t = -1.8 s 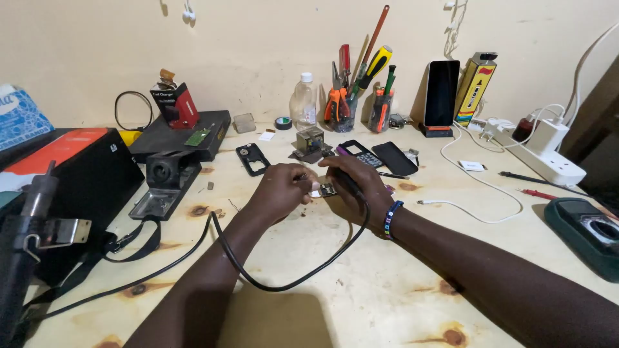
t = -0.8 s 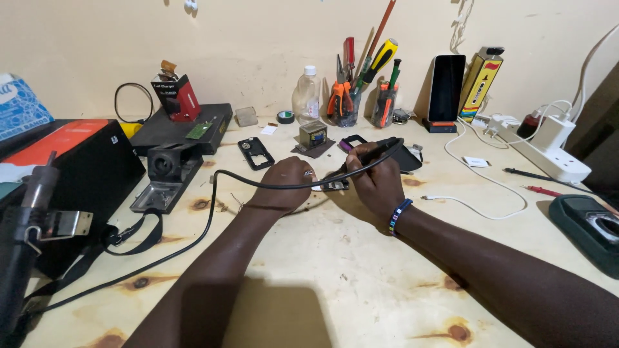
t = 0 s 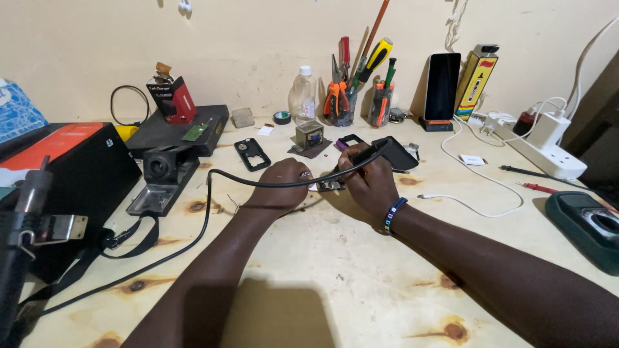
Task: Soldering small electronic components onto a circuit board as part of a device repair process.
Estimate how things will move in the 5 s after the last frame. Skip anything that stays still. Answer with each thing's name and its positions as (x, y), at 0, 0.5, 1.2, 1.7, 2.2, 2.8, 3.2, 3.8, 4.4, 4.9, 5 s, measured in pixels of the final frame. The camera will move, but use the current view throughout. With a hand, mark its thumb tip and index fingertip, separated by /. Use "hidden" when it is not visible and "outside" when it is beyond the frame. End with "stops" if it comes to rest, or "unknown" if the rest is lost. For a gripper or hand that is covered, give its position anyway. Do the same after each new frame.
left hand: (311, 177)/(310, 187) (309, 174)/(307, 181) (289, 163)/(288, 158) (314, 188)/(313, 184) stops

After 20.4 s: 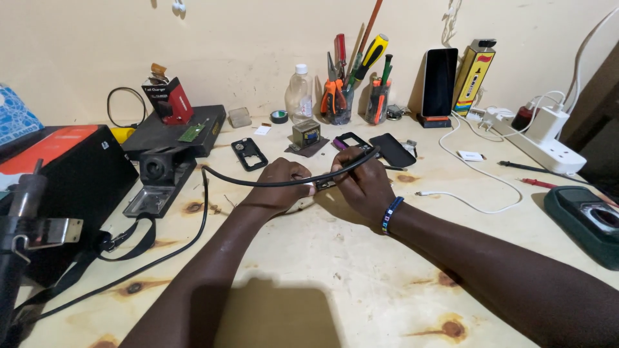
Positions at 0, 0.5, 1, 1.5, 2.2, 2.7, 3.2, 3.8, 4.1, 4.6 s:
left hand: (311, 192)/(310, 182) (310, 184)/(309, 171) (312, 183)/(310, 170) (311, 181)/(308, 165) stops

